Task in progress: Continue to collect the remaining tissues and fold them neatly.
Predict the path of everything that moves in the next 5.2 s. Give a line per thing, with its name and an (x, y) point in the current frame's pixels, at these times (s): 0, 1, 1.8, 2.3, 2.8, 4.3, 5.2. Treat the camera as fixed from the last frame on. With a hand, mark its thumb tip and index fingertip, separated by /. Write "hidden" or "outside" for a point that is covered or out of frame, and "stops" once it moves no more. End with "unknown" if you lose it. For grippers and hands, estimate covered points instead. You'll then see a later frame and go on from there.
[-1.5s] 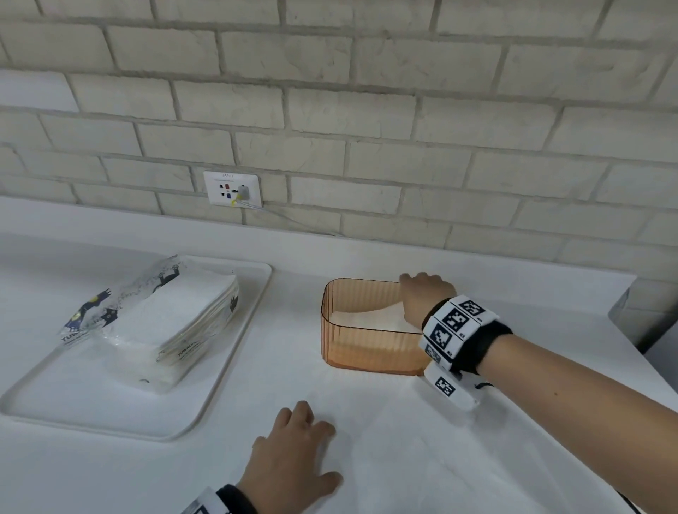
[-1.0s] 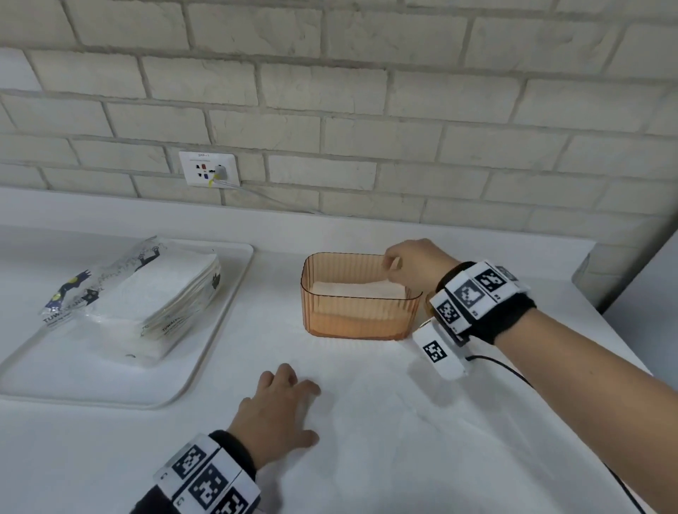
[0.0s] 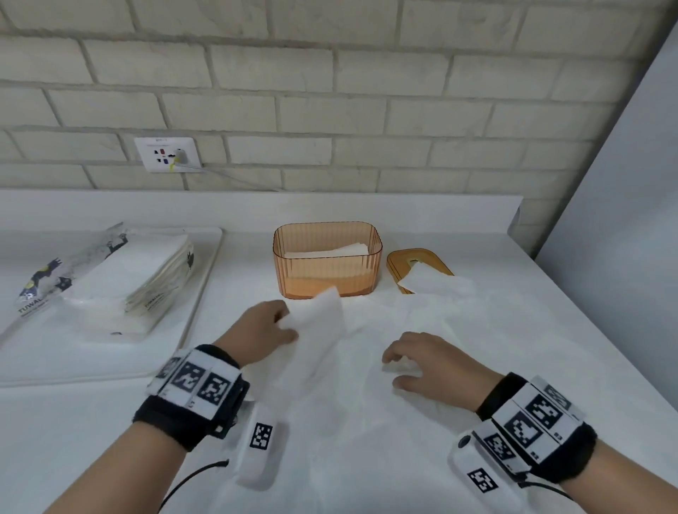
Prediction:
stack of white tissues: (312, 334) (227, 399) (235, 403) (310, 384) (342, 355) (254, 361) (285, 377)
white tissue sheet: (397, 376) (428, 328) (415, 404) (406, 308) hidden hidden hidden
white tissue sheet: hidden hidden hidden hidden hidden (387, 391) (364, 272)
left hand: (297, 330)/(284, 328) (215, 371)/(225, 362) (228, 365)/(237, 357) (294, 360)/(306, 352) (300, 317)/(340, 308) (238, 348)/(247, 335) (268, 347)/(283, 338)
right hand: (386, 375)/(376, 355) (429, 315)/(427, 314) (412, 410)/(408, 364) (421, 279)/(404, 264) (372, 302)/(379, 330) (380, 382)/(359, 367) (414, 269)/(395, 260)

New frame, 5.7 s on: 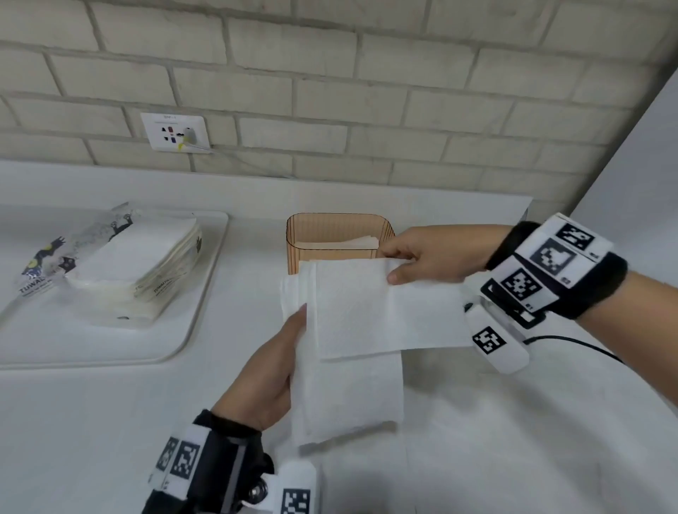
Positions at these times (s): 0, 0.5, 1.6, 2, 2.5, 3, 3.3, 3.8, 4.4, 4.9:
stack of white tissues: (347, 376) (351, 361) (261, 344) (249, 377) (242, 394) (223, 395) (246, 406) (254, 431) (209, 441) (218, 431)
white tissue sheet: (387, 307) (386, 263) hidden hidden hidden hidden hidden hidden hidden hidden
white tissue sheet: hidden hidden hidden (373, 425) (363, 402) (401, 326) (361, 380) (350, 377) (381, 400) (365, 423)
left hand: (310, 302)/(340, 307) (326, 345)/(335, 322) (247, 336)/(252, 323) (236, 365)/(244, 354) (227, 383)/(237, 371) (205, 380)/(213, 368) (229, 396)/(236, 386) (236, 424)/(243, 410) (187, 436)/(193, 417) (197, 429)/(207, 416)
right hand: (382, 275)/(386, 281) (400, 252)/(391, 245) (409, 320)/(405, 301) (366, 412)/(395, 415) (376, 414)/(388, 398) (408, 298)/(401, 290) (361, 348)/(367, 351) (349, 345)/(335, 339) (349, 356)/(356, 355) (343, 398)/(328, 384)

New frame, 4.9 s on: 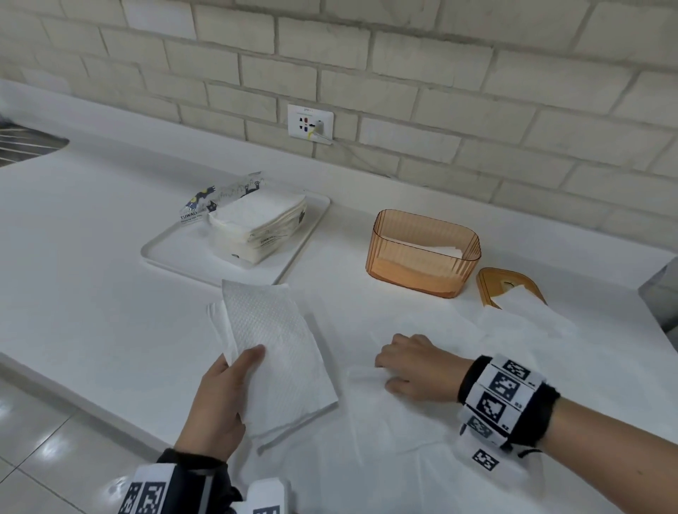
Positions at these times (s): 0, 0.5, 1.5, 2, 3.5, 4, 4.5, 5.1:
stack of white tissues: (278, 355) (324, 345) (323, 346) (338, 340) (397, 354) (419, 357) (416, 350) (429, 345)
white tissue sheet: hidden hidden (414, 352) (539, 280) (503, 352) (626, 383) (596, 380) (581, 390)
left hand: (265, 347)/(273, 341) (288, 312)/(322, 304) (313, 324)/(321, 318) (335, 318)/(342, 315) (396, 335)/(403, 329) (414, 334)/(417, 327) (411, 328)/(411, 322) (427, 325)/(426, 323)
right hand: (384, 377)/(374, 362) (336, 291)/(348, 272) (423, 333)/(407, 313) (541, 276)/(530, 274) (526, 334)/(525, 335) (622, 340)/(624, 350) (604, 353)/(613, 356) (577, 381)/(571, 357)

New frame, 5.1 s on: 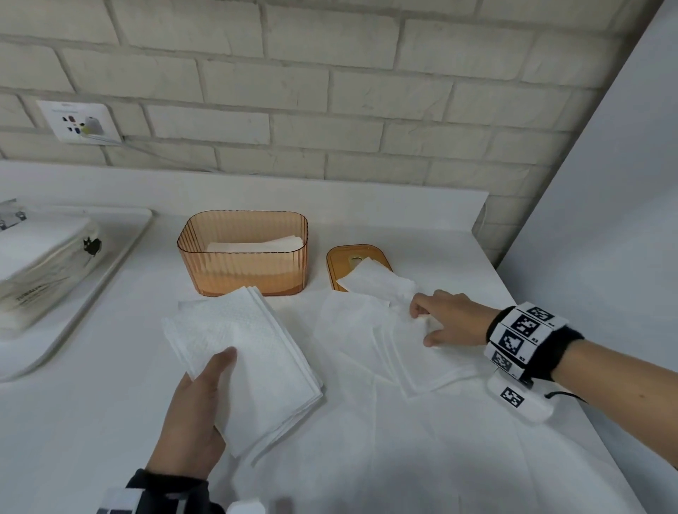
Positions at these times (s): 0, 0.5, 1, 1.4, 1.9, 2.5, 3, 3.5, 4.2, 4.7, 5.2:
stack of white tissues: (252, 368) (260, 366) (261, 391) (255, 407) (266, 397) (248, 410) (233, 392) (224, 381) (211, 389) (226, 390) (212, 378)
white tissue sheet: (426, 350) (444, 323) (438, 431) (426, 389) hidden hidden hidden hidden hidden hidden hidden
left hand: (240, 348)/(249, 341) (247, 345)/(255, 337) (250, 369)/(262, 359) (246, 384)/(259, 374) (188, 357)/(255, 346) (195, 369)/(245, 360) (221, 368)/(240, 352) (221, 380)/(225, 366) (122, 342)/(167, 346) (184, 379)/(202, 355) (169, 392)/(171, 382)
right hand: (421, 342)/(414, 319) (446, 305)/(443, 299) (438, 419)/(435, 390) (435, 375)/(430, 356) (292, 353)/(290, 335) (269, 359)/(266, 343) (240, 374)/(271, 330) (229, 399)/(250, 337) (266, 372)/(266, 360) (250, 363)/(258, 347) (254, 376)/(259, 346)

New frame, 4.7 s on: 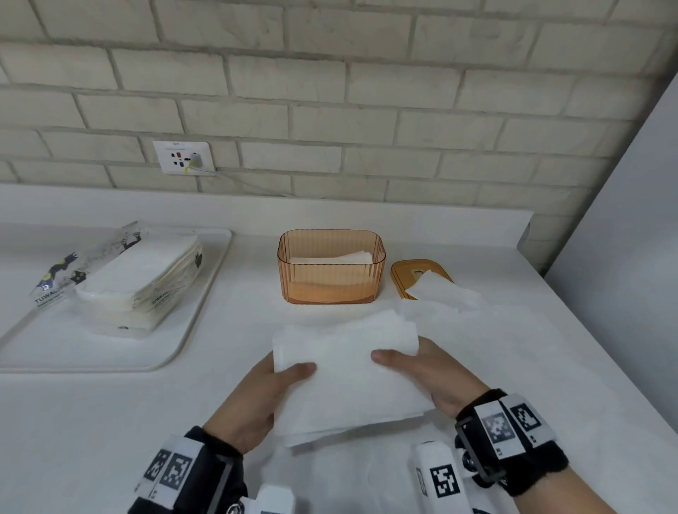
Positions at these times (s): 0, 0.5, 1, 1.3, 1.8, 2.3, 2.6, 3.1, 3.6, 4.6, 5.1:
stack of white tissues: (347, 376) (332, 367) (337, 371) (345, 390) (350, 360) (364, 362) (363, 360) (369, 357) (372, 363) (365, 373) (361, 317)
left hand: (317, 365)/(321, 348) (306, 376)/(301, 369) (347, 334)/(328, 307) (331, 331)/(359, 340) (309, 314)/(342, 327) (319, 322)/(349, 329) (319, 322)/(347, 326) (319, 320)/(344, 324) (334, 311)/(359, 316) (342, 324)/(361, 322) (359, 309)/(353, 288)
right hand: (369, 353)/(366, 342) (363, 367)/(364, 342) (347, 328)/(345, 304) (353, 333)/(353, 307) (385, 313)/(379, 310) (387, 317)/(381, 299) (384, 300)/(384, 297) (397, 287)/(397, 295) (388, 292)/(385, 298) (380, 297)/(377, 302) (372, 323)/(379, 282)

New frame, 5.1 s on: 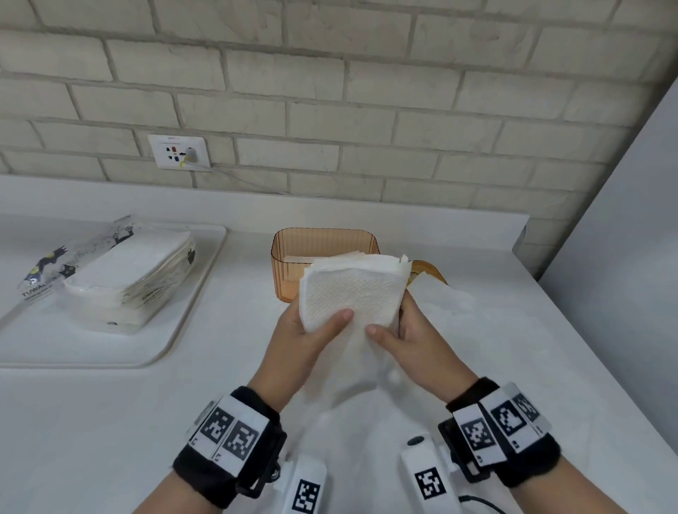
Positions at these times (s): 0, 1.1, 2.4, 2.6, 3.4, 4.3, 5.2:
stack of white tissues: (352, 318) (334, 344) (325, 361) (325, 347) (356, 336) (355, 347) (342, 352)
left hand: (350, 309)/(345, 288) (311, 368)/(314, 335) (303, 366)/(310, 339) (299, 354)/(297, 339) (326, 327)/(336, 325) (351, 310)/(349, 321) (358, 277)/(343, 288)
right hand: (364, 324)/(371, 283) (371, 335)/(371, 313) (357, 376)/(352, 339) (366, 358)/(362, 327) (372, 328)/(360, 315) (378, 339)/(356, 325) (363, 342)/(334, 326)

